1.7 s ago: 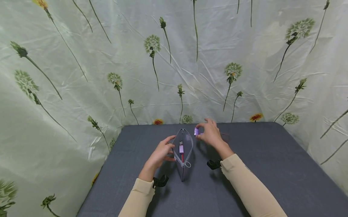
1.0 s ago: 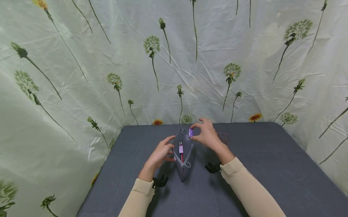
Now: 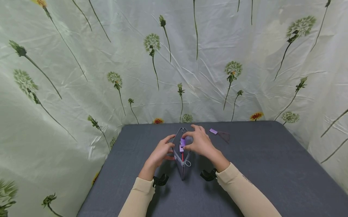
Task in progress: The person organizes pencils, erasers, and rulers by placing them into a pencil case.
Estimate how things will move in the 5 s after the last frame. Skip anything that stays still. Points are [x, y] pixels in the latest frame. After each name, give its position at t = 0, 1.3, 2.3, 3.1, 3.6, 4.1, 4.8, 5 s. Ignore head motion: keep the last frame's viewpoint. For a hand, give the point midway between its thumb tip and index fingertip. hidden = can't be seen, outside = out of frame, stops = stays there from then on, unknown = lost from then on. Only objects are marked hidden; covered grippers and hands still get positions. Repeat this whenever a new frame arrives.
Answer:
purple eraser: [183, 143] [184, 155] stops
purple eraser: hidden hidden hidden hidden [190, 132] [192, 127] [186, 134] [185, 138]
right hand: [181, 144] [188, 126] [188, 134] [186, 137] [189, 134] [190, 129] [184, 137] [183, 140]

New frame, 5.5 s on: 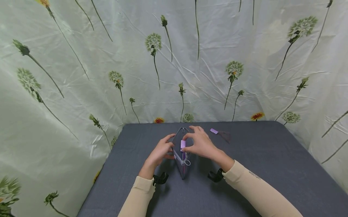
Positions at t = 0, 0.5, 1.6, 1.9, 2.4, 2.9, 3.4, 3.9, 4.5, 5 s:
clear triangular ruler: [225, 136] [225, 136] hidden hidden hidden [223, 133] [224, 134] [222, 134] [212, 126] [200, 128]
right hand: [181, 147] [180, 150] [196, 126] [203, 126] [218, 132] [224, 135] [225, 136] [222, 131] [212, 120] [200, 124]

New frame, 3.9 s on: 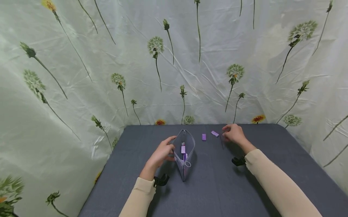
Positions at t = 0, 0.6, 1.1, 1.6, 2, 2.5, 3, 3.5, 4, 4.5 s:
clear triangular ruler: [223, 136] [213, 128] [201, 129] [191, 135] [186, 141] [181, 147] hidden hidden hidden hidden
right hand: [223, 133] [213, 122] [201, 125] [192, 133] [185, 139] [179, 144] [180, 139] [194, 128] [201, 132] [202, 137]

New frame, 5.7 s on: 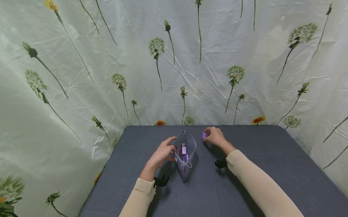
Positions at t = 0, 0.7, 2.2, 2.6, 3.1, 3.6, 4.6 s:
purple eraser: [204, 136] [198, 131] [184, 148] stops
right hand: [203, 137] [196, 132] [183, 141] [190, 133] [202, 128] [214, 133] [214, 137]

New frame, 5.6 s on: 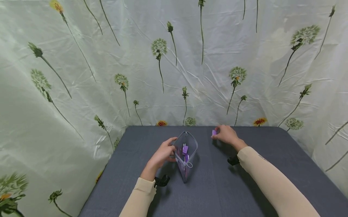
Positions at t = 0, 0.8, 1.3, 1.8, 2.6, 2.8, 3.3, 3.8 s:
translucent mesh pencil case: [186, 156] [186, 156] [186, 156] [185, 157] [188, 157] [192, 157] [198, 161] [200, 161]
purple eraser: [214, 133] [201, 131] [191, 135] [185, 143] hidden hidden hidden hidden
left hand: [175, 144] [175, 143] [175, 143] [175, 143] [178, 144] [181, 144] [193, 145] [201, 162]
right hand: [213, 135] [199, 133] [190, 138] [183, 146] [197, 134] [203, 134] [214, 140] [218, 149]

